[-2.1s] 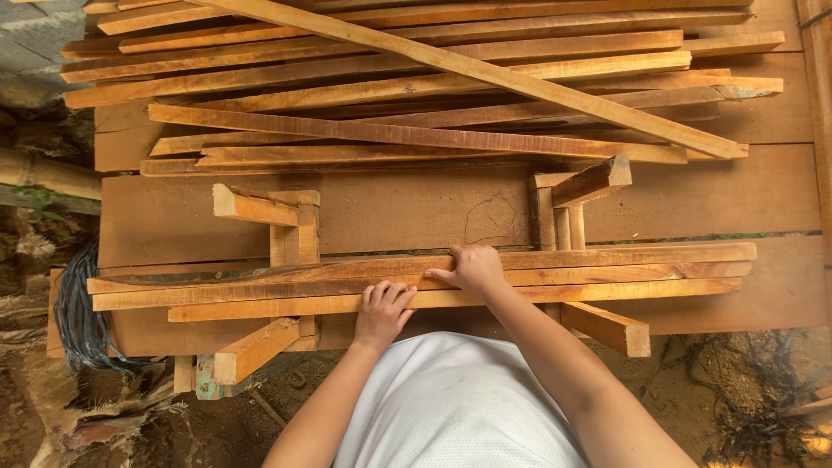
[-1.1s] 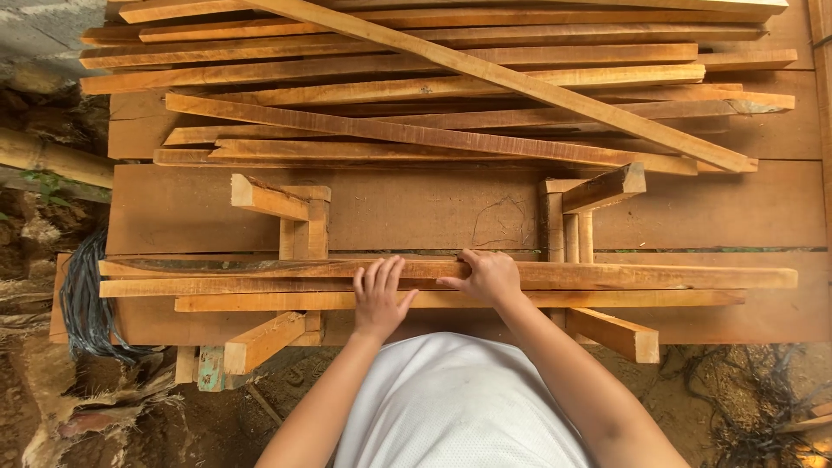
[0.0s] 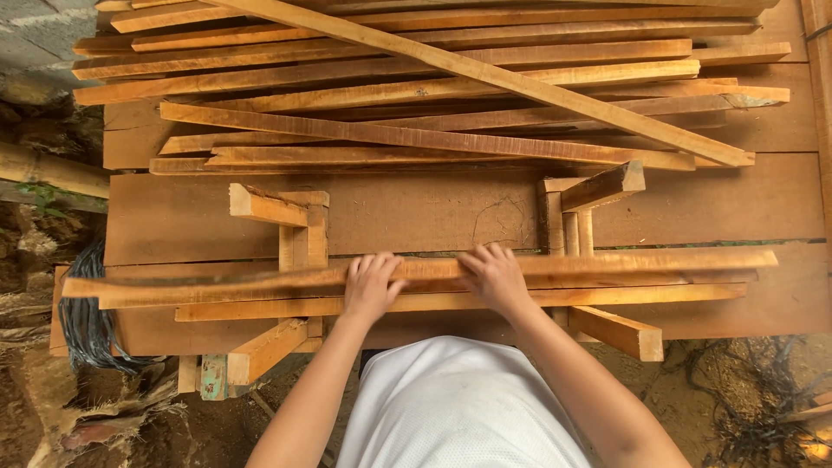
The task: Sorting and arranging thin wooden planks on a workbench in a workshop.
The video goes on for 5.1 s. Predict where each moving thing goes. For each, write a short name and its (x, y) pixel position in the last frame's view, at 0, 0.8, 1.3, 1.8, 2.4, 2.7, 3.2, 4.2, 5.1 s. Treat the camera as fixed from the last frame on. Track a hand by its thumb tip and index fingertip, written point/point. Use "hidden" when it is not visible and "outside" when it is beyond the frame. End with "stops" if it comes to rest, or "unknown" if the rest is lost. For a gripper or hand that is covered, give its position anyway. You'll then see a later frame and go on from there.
wavy tapered plank with dark bark edge: (422, 270) (442, 224) stops
reddish-brown saw-marked plank: (426, 138) (442, 140) (465, 123) (442, 269) (440, 269) (443, 270) (481, 265) (456, 269) (461, 268)
left hand: (403, 282)/(401, 260) (415, 164)/(405, 127) (424, 154)/(416, 130) (424, 283)/(421, 264) (423, 274)/(410, 260) (430, 289)/(408, 253) (426, 293)/(403, 257) (400, 318)/(402, 260) (413, 319)/(410, 259)
right hand: (460, 278)/(460, 257) (485, 167)/(490, 139) (507, 155)/(508, 125) (487, 283)/(485, 258) (472, 270)/(484, 257) (456, 267)/(478, 265) (496, 258)/(519, 264) (445, 316)/(447, 257) (453, 324)/(453, 254)

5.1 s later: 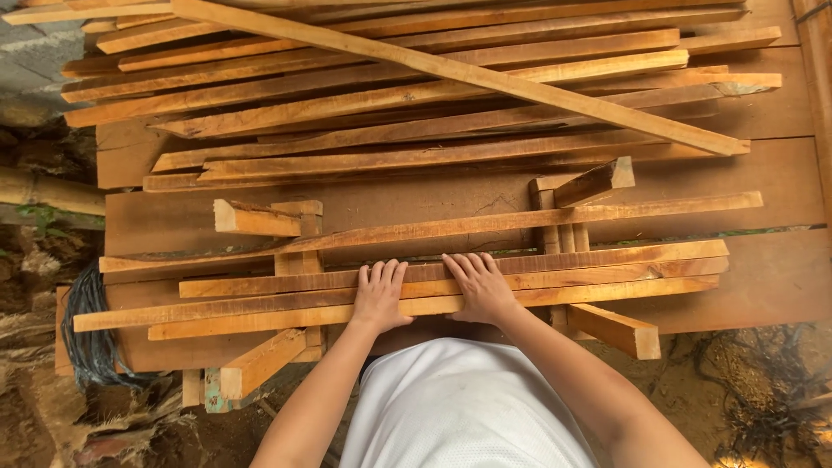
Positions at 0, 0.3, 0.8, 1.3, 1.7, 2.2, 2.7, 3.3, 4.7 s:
left hand: (408, 322)/(403, 263) (416, 322)/(409, 263) (424, 315)/(415, 265) (429, 319)/(416, 261) stops
right hand: (447, 326)/(445, 257) (457, 324)/(453, 259) (442, 274)/(454, 258) (444, 273)/(460, 264) (438, 274)/(467, 269) (443, 275)/(471, 267) (431, 270)/(459, 259) (432, 278)/(457, 264) (449, 315)/(442, 256)

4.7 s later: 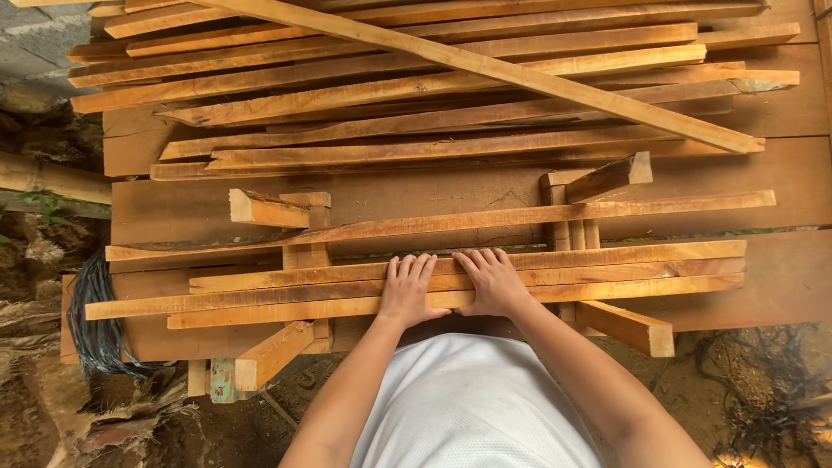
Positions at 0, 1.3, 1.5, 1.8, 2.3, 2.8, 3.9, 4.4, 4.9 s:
long pale golden plank: (473, 62) (473, 62) (473, 62) (476, 84) (472, 115) (451, 274) (435, 301) (433, 303) (441, 304)
left hand: (443, 312)/(434, 256) (427, 194)/(415, 199) (424, 149)/(417, 144) (415, 114)/(403, 90) (410, 133)/(393, 98) (390, 295)/(388, 266) (388, 318)/(387, 294) stops
right hand: (463, 314)/(458, 255) (480, 173)/(492, 159) (496, 95)/(527, 55) (503, 108)/(507, 84) (541, 125)/(542, 105) (506, 283)/(506, 261) (479, 315)/(477, 292) stops

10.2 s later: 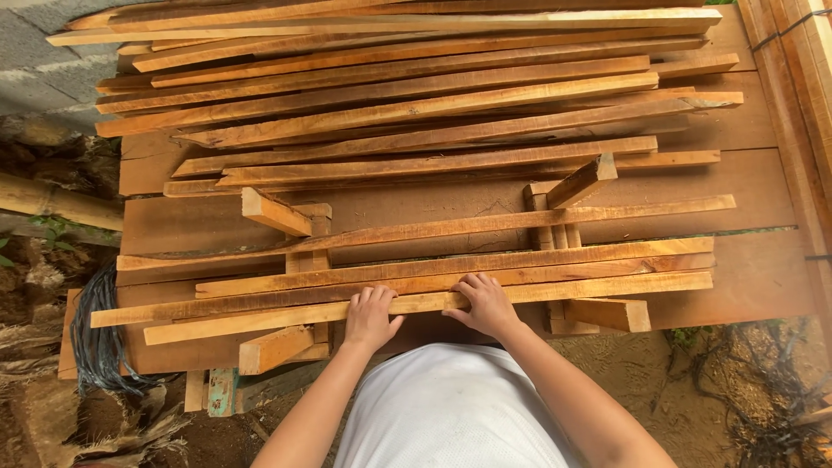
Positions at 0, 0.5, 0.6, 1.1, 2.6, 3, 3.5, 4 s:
yellow knotted plank with pointed end: (420, 109) (420, 109) (420, 109) (420, 109) (450, 271) (448, 273) stops
left hand: (414, 313)/(399, 288) (403, 272)/(390, 265) (401, 270)/(389, 266) (404, 135)/(396, 121) (405, 289)/(405, 267) (405, 293)/(403, 274) (408, 310)/(399, 280) (413, 306)/(400, 280)
right hand: (444, 297)/(451, 273) (453, 264)/(465, 259) (454, 263)/(465, 258) (462, 116)/(470, 96) (488, 282)/(489, 257) (485, 286)/(488, 267) (482, 288)/(486, 272) (482, 291)/(492, 273)

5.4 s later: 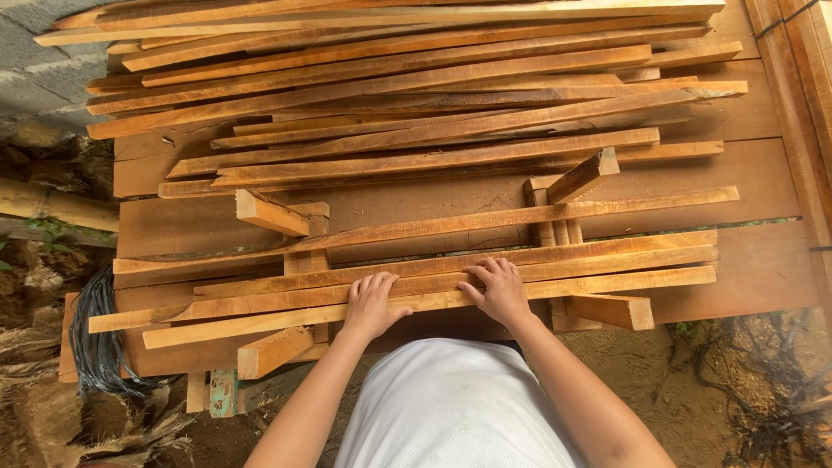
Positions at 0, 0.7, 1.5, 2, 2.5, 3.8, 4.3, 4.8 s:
yellow knotted plank with pointed end: (442, 282) (440, 286) (440, 281) (435, 284) (433, 280) (461, 242) stops
long orange plank: (424, 40) (424, 40) (424, 40) (424, 40) (424, 40) (424, 40) (412, 64) (418, 90)
left hand: (407, 311)/(395, 277) (407, 311)/(394, 285) (406, 311)/(396, 278) (404, 316)/(397, 278) (417, 311)/(413, 272) (410, 117)/(398, 114) (379, 47)/(359, 46) (380, 75)/(357, 70)
right hand: (463, 285)/(465, 271) (450, 294)/(463, 278) (449, 291)/(453, 272) (451, 310)/(453, 271) (443, 260)/(458, 252) (432, 106)/(441, 96) (436, 42)/(451, 24) (460, 72)/(478, 56)

